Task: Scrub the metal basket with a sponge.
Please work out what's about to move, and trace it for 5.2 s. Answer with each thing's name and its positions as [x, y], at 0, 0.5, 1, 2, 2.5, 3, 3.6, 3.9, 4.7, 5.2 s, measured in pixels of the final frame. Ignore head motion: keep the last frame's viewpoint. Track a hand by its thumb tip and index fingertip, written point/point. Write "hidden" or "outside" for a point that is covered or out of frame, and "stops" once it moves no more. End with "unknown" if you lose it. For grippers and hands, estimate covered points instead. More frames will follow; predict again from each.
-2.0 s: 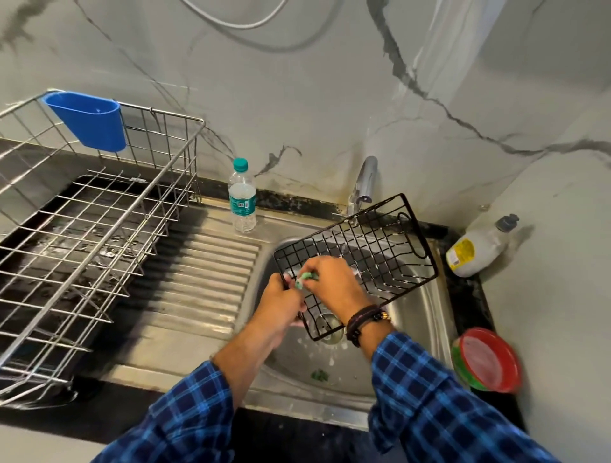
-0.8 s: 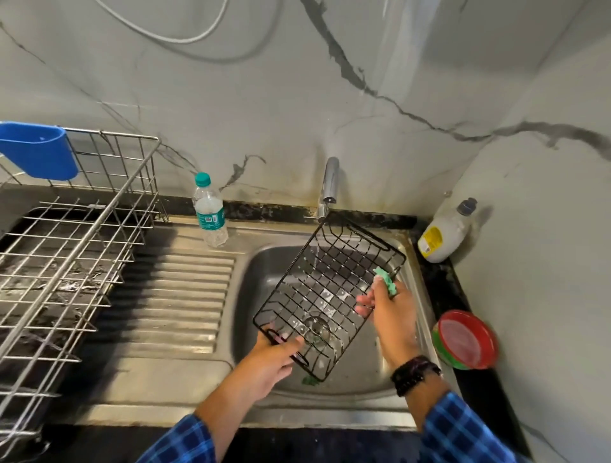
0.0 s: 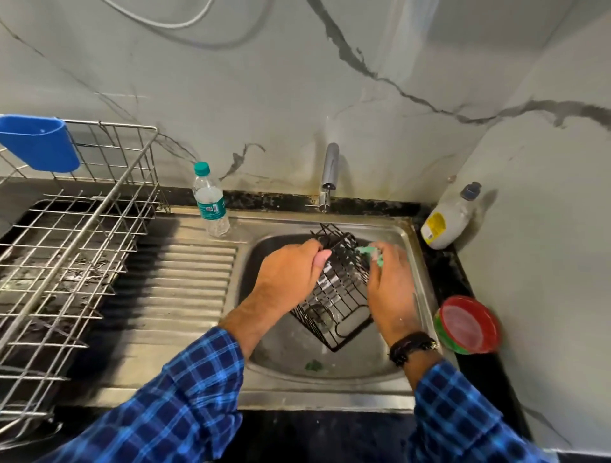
black wire basket: [334, 288] [342, 273] [350, 269] [333, 255] [324, 247] [324, 264] [324, 268] [345, 273] [331, 263] [353, 269]
small green sponge: [370, 253] [352, 269] [344, 297] [314, 293] [334, 287] hidden hidden hidden [399, 245] [333, 298]
left hand: [327, 248]/[315, 253] [339, 228]/[326, 234] [341, 230]/[330, 232] [311, 214]/[300, 223] [276, 217]/[279, 230] [252, 236]/[268, 253] [240, 259]/[261, 270] [269, 247]/[259, 224] [328, 239]/[322, 227] [341, 248]/[332, 247]
right hand: [372, 258]/[371, 246] [354, 295]/[348, 277] [349, 300]/[341, 285] [318, 289]/[312, 293] [336, 281]/[331, 288] [343, 267]/[332, 255] [387, 236]/[383, 235] [344, 234]/[341, 226] [384, 236]/[382, 232] [339, 308]/[339, 296]

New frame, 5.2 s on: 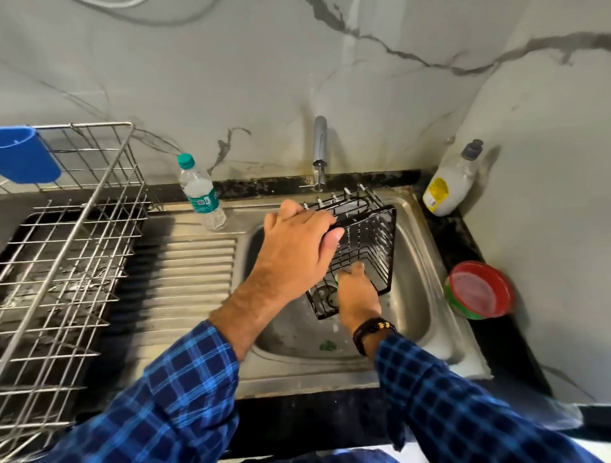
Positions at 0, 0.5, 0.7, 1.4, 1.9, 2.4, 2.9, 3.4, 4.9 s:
black wire basket: [353, 248] [362, 242] [365, 237] [331, 239] [313, 255] [307, 254] [309, 255] [322, 268] [312, 251]
small green sponge: [339, 278] [340, 270] [349, 261] hidden hidden [342, 260] [406, 248] [386, 278] [363, 216]
left hand: [338, 227]/[329, 227] [334, 228]/[320, 225] [336, 225]/[321, 222] [297, 202]/[289, 221] [271, 214]/[264, 235] [263, 216]/[258, 236] [246, 224]/[251, 254] [261, 233]/[267, 262] [243, 236]/[258, 241]
right hand: [346, 288]/[344, 276] [349, 271]/[345, 263] [356, 261]/[356, 255] [330, 281]/[326, 272] [351, 273]/[344, 263] [353, 267]/[345, 254] [419, 244]/[407, 242] [365, 264]/[361, 259] [367, 228]/[361, 201]

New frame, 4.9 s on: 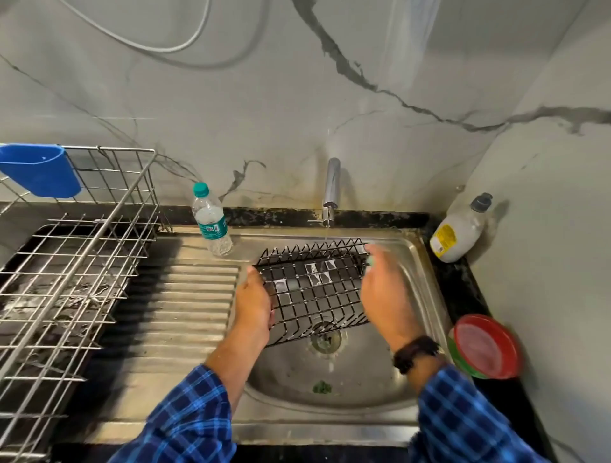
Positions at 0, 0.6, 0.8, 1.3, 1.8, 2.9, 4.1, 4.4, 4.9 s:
black wire basket: [315, 289] [312, 272] [316, 261] [312, 263] [336, 281] [325, 278] [318, 298] [338, 304] [342, 311]
small green sponge: [368, 261] [344, 258] [302, 274] [315, 273] [288, 253] [315, 256] [372, 301] [357, 298] [330, 292]
left hand: [247, 269]/[261, 274] [250, 257]/[272, 263] [247, 257]/[268, 260] [241, 257]/[261, 265] [266, 260]/[289, 261] [257, 263]/[276, 263] [245, 285]/[264, 291] [261, 283]/[285, 293] [266, 285]/[291, 302]
right hand: [372, 273]/[368, 245] [348, 262]/[338, 248] [304, 315]/[289, 294] [324, 311]/[312, 291] [292, 260]/[281, 246] [317, 292]/[307, 274] [382, 315]/[373, 303] [298, 354]/[287, 340] [290, 321]/[278, 310]

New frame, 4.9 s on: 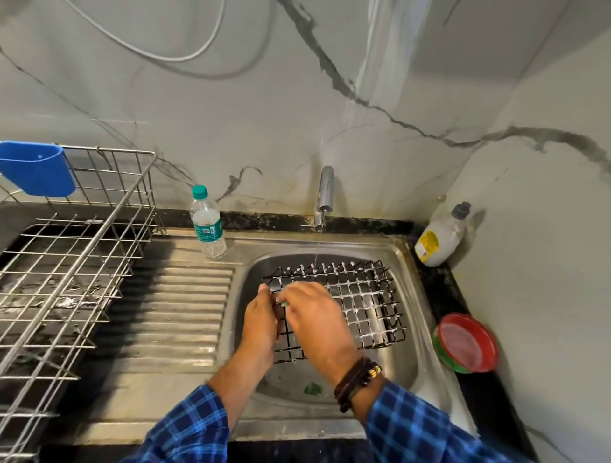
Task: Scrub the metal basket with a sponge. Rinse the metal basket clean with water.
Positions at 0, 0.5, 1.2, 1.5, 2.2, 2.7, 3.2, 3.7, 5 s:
black wire basket: [336, 308] [339, 304] [322, 301] [315, 300] [336, 251] [331, 251] [339, 245] [312, 254] [323, 263]
small green sponge: [324, 290] [297, 283] [476, 339] [473, 341] [466, 347] stops
left hand: [264, 283]/[287, 300] [269, 280]/[296, 293] [249, 281]/[269, 290] [243, 280]/[262, 289] [277, 230]/[296, 246] [278, 227]/[294, 242] [280, 224]/[292, 237] [263, 232]/[274, 242] [274, 249]/[280, 252]
right hand: [287, 316]/[276, 305] [305, 320]/[295, 308] [479, 345]/[475, 336] [465, 338]/[465, 334] [296, 235]/[314, 211] [294, 241]/[311, 219] [303, 216]/[316, 207] [321, 233]/[333, 221] [304, 243]/[312, 238]

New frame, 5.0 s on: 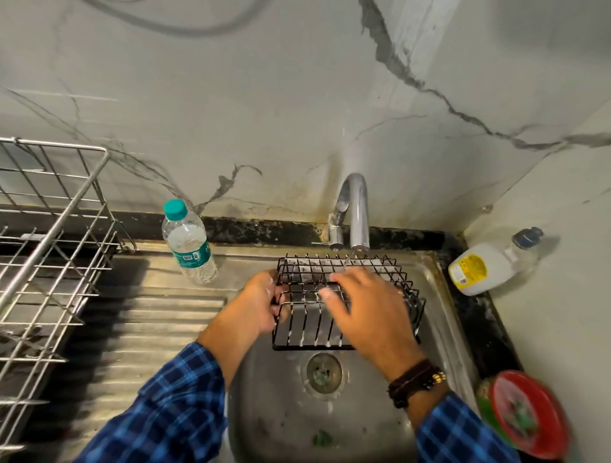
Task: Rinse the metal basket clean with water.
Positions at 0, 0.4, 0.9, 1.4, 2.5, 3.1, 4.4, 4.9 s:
black wire basket: [344, 301] [365, 314] [364, 306] [357, 309] [344, 298] [307, 317] [309, 305] [328, 306]
left hand: [278, 278]/[287, 285] [293, 283]/[308, 294] [297, 271]/[312, 287] [295, 268]/[318, 288] [263, 269]/[285, 283] [234, 289]/[255, 301] [239, 280]/[257, 293] [274, 279]/[289, 305]
right hand: [325, 289]/[332, 272] [293, 312]/[297, 274] [363, 288]/[374, 274] [318, 302]/[317, 277] [296, 291]/[293, 272] [324, 300]/[317, 280] [347, 294]/[369, 260] [343, 268]/[344, 261]

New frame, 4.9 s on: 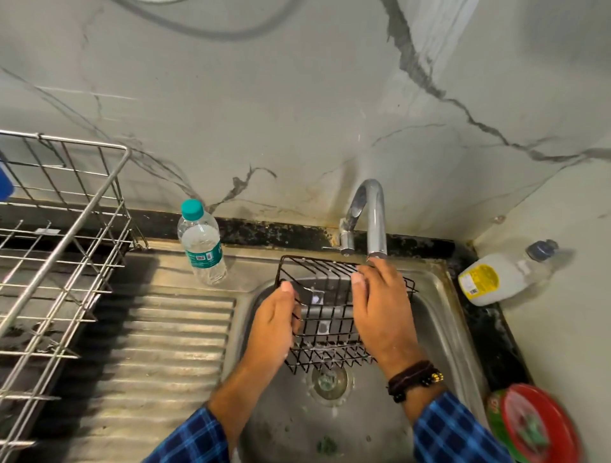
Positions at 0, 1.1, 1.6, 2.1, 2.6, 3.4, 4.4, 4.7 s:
black wire basket: [342, 311] [364, 318] [348, 307] [332, 302] [386, 286] [343, 288] [329, 301] [361, 306]
left hand: [288, 282]/[302, 309] [311, 295]/[316, 324] [295, 289]/[298, 321] [286, 290]/[288, 322] [324, 265]/[333, 290] [280, 258]/[295, 286] [260, 269]/[271, 283] [286, 268]/[307, 279]
right hand: [357, 274]/[356, 267] [328, 271]/[326, 259] [346, 270]/[346, 252] [363, 279]/[366, 265] [319, 297]/[333, 259] [386, 275]/[431, 263] [369, 280]/[396, 258] [289, 302]/[297, 261]

